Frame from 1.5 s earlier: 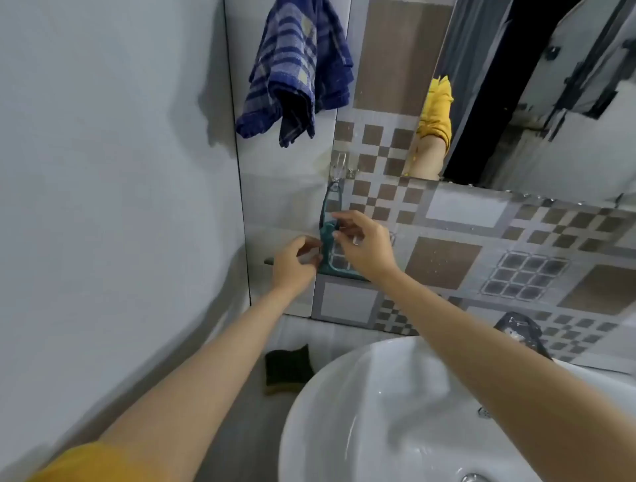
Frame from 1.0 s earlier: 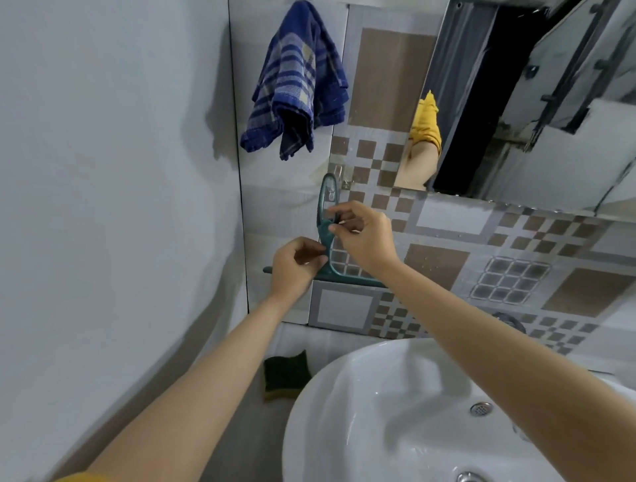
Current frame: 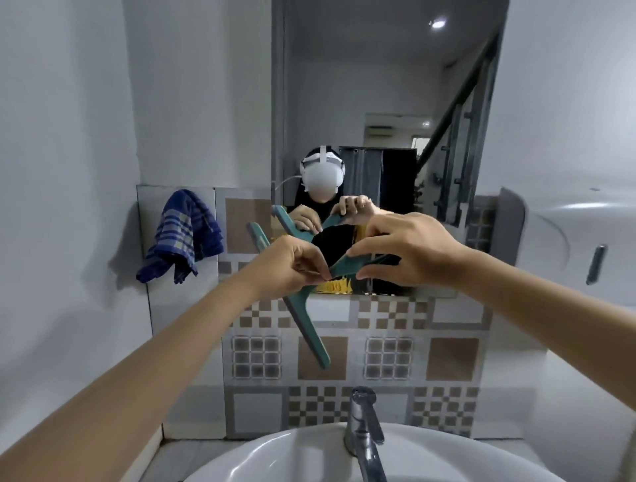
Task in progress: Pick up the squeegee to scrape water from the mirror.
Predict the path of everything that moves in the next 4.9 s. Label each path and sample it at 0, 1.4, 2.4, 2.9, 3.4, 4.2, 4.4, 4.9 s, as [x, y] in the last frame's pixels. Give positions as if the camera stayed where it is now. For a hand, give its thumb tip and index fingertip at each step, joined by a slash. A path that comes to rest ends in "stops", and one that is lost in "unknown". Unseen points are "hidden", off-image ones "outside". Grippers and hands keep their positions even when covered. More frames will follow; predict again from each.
teal squeegee: [316, 277] [295, 5] [409, 6] [473, 11] [484, 32] [421, 76] [393, 79] [335, 84]
left hand: [326, 282]/[335, 276] [285, 191]/[277, 130] [279, 188]/[277, 137] [278, 189]/[276, 137] [272, 189]/[275, 142] [277, 196]/[275, 140] [281, 194]/[276, 137] [283, 191]/[276, 135]
right hand: [357, 271]/[347, 252] [326, 1]/outside [448, 12]/outside [508, 26]/[516, 18] [497, 58]/[506, 59] [407, 88]/[416, 99] [378, 89]/[386, 101] [319, 99]/[329, 109]

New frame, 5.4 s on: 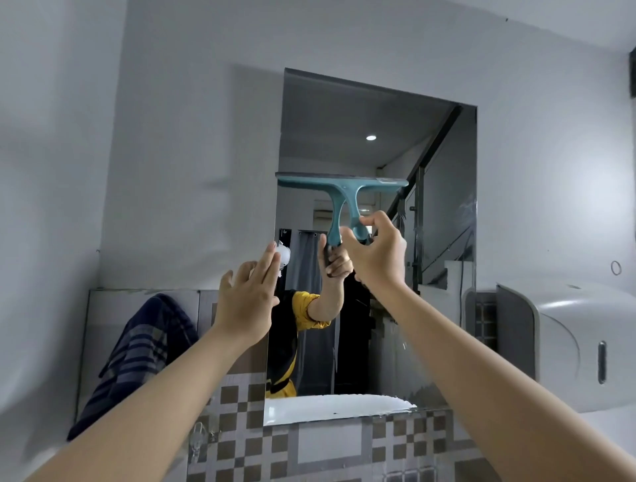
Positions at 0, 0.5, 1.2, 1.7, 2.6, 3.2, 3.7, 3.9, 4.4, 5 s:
teal squeegee: [351, 197] [370, 192] [437, 210] [446, 226] [417, 246] [354, 252] [333, 265] [336, 269] [354, 262] [426, 277]
left hand: [270, 306]/[272, 257] [270, 337]/[268, 269] [269, 329]/[268, 268] [265, 331]/[268, 271] [269, 358]/[265, 289] [269, 365]/[264, 295] [270, 362]/[264, 295] [270, 361]/[266, 300] [270, 376]/[267, 310] [271, 374]/[266, 309]
right hand: [345, 224]/[359, 223] [386, 223]/[394, 210] [464, 240]/[468, 231] [460, 255]/[468, 254] [410, 255]/[415, 266] [335, 266]/[343, 276] [322, 299]/[333, 298] [339, 310]/[352, 303] [376, 299]/[384, 284] [456, 308]/[461, 294]

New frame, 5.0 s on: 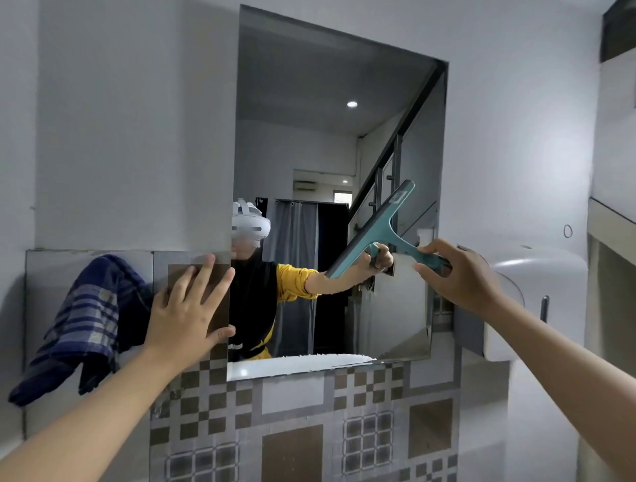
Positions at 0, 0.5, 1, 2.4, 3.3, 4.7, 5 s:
teal squeegee: [389, 238] [423, 268] [414, 281] [326, 311] [342, 304] [403, 351] [399, 359]
left hand: [234, 333]/[228, 270] [230, 340]/[230, 275] [229, 341]/[231, 275] [229, 373]/[228, 309] [229, 384]/[226, 325] stops
right hand: [414, 266]/[421, 253] [437, 304]/[446, 299] [415, 310]/[426, 311] [279, 334]/[294, 338] [365, 347]/[373, 329] [409, 391]/[419, 391] [403, 392]/[411, 395]

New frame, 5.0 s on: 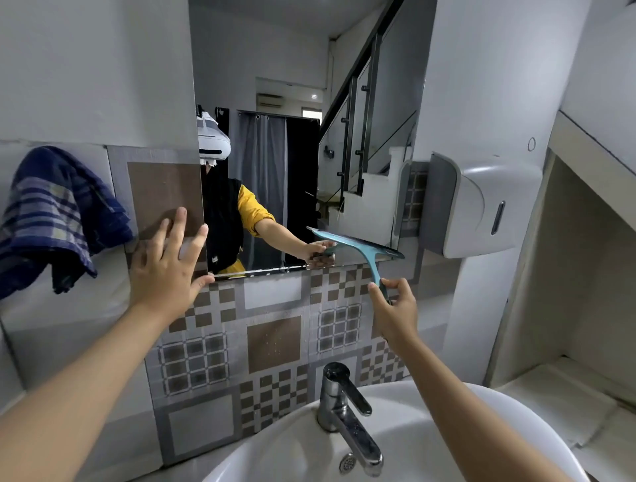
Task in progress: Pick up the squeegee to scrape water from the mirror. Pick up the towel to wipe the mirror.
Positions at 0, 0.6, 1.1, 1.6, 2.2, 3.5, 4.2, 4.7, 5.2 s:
teal squeegee: [370, 256] [354, 265] [307, 276] [265, 286] [276, 308] [194, 357] [133, 393] [144, 403] [151, 386]
left hand: [209, 282]/[203, 230] [210, 283]/[204, 231] [210, 285]/[203, 228] [177, 308]/[181, 244] [177, 312]/[175, 248] [197, 352]/[203, 343] [135, 386]/[129, 380] [148, 397]/[142, 392] [133, 386]/[128, 376]
right hand: [372, 283]/[378, 286] [355, 285]/[359, 293] [297, 297]/[303, 301] [251, 321]/[258, 324] [273, 345]/[283, 343] [222, 318]/[233, 258] [139, 352]/[139, 297] [145, 364]/[144, 311] [146, 342]/[150, 315]

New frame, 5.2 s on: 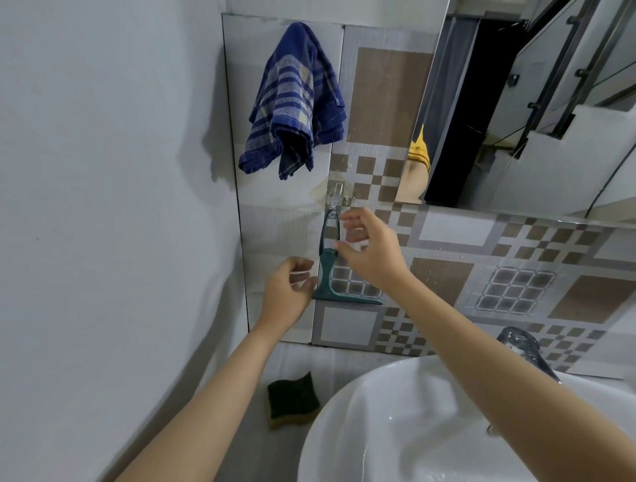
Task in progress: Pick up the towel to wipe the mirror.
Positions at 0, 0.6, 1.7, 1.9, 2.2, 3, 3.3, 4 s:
blue plaid towel: [294, 101] [294, 107] [315, 79] [353, 88] [463, 108] outside outside outside
left hand: [316, 275]/[313, 265] [266, 55]/[266, 38] outside outside outside outside [498, 16]/outside [484, 18]/outside
right hand: [334, 241]/[340, 218] [320, 67]/[321, 46] [346, 2]/outside [424, 7]/outside [624, 11]/outside unknown

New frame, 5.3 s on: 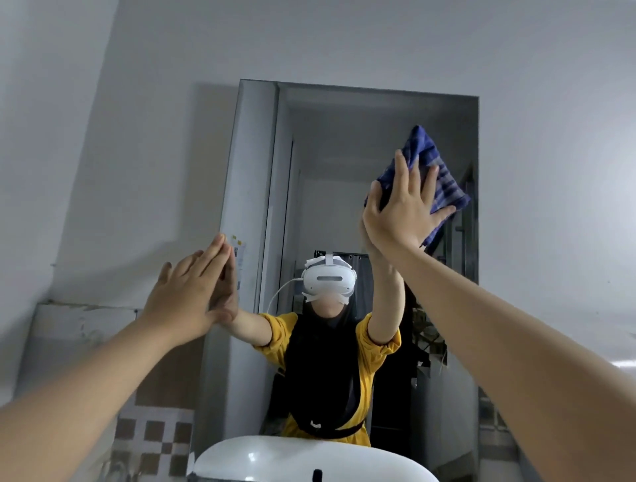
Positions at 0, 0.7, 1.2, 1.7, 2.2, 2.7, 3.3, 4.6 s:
blue plaid towel: [419, 187] [241, 206] [380, 221] [448, 253] [310, 247] [245, 265] [403, 278] [239, 296]
left hand: [234, 308]/[227, 236] [210, 374]/[212, 290] [213, 360]/[201, 282] [217, 356]/[202, 281] [216, 367]/[207, 300] [204, 390]/[200, 321] [199, 391]/[198, 322] [197, 434]/[197, 359]
right hand: [379, 182]/[399, 152] [208, 233]/[201, 200] [348, 255]/[347, 216] [404, 263]/[423, 230] [268, 265]/[277, 230] [218, 303]/[207, 264] [368, 314]/[369, 272] [200, 329]/[201, 292]

